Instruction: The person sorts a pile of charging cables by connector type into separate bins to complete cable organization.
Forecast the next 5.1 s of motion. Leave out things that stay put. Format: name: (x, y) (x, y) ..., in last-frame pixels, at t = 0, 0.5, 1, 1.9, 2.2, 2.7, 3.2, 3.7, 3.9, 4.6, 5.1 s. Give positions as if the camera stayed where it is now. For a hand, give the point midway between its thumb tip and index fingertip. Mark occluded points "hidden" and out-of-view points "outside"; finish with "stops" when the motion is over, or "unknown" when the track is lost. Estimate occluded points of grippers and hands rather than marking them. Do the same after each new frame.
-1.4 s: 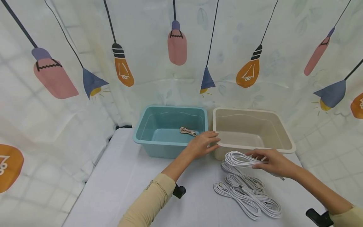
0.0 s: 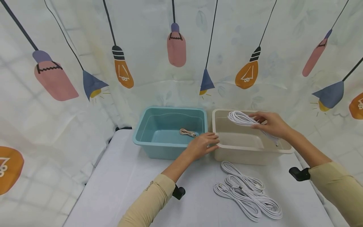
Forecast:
coiled white charging cable: (254, 122) (256, 120) (259, 116) (236, 143) stops
right hand: (247, 122) (248, 119) (251, 115) (251, 118) (250, 123) (249, 134) (244, 148) (238, 159) (237, 162) (234, 171) (232, 175)

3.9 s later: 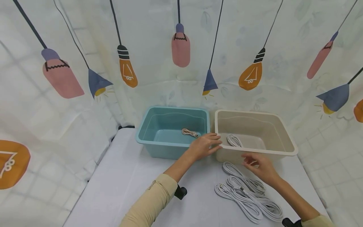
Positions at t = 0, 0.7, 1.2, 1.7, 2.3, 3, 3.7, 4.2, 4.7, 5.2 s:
coiled white charging cable: (244, 178) (244, 178) (244, 177) (244, 177) (247, 176) (249, 174) (252, 170) (257, 160) (263, 147) (266, 133)
right hand: (239, 163) (236, 172) (233, 176) (233, 177) (235, 176) (238, 174) (243, 171) (249, 160) (255, 146) (257, 132)

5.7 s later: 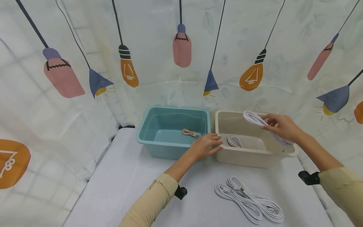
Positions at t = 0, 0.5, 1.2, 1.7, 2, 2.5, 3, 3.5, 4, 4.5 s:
coiled white charging cable: (268, 127) (268, 122) (250, 144) stops
right hand: (258, 124) (259, 120) (263, 115) (262, 121) (260, 127) (251, 144) (241, 162) (235, 182) (236, 196) (236, 199)

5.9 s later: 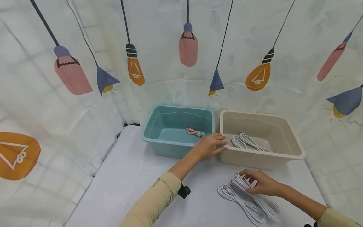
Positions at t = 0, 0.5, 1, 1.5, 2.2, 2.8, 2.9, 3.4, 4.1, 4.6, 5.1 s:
coiled white charging cable: (255, 195) (258, 187) (261, 177) (264, 162) (266, 147) (263, 134) (262, 132) (261, 128) (239, 143) stops
right hand: (237, 185) (238, 177) (241, 169) (246, 155) (248, 136) (244, 123) (243, 121) (243, 117) (242, 119) (245, 124) (244, 136)

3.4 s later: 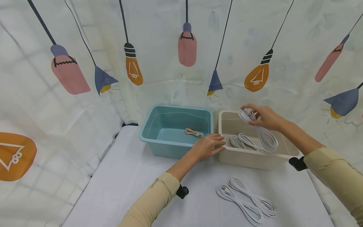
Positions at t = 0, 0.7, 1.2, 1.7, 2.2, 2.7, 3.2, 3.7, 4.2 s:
coiled white charging cable: (260, 129) (237, 144) stops
right hand: (241, 117) (241, 119) (243, 125) (243, 137) (239, 152) (235, 170) (236, 182) (235, 189) (235, 187)

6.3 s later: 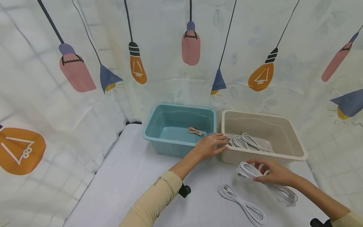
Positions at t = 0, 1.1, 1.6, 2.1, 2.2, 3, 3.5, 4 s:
coiled white charging cable: (267, 181) (277, 153) (279, 139) (281, 131) (282, 129) (260, 145) stops
right hand: (246, 174) (259, 144) (264, 129) (269, 120) (270, 118) (271, 116) (265, 123) (254, 140)

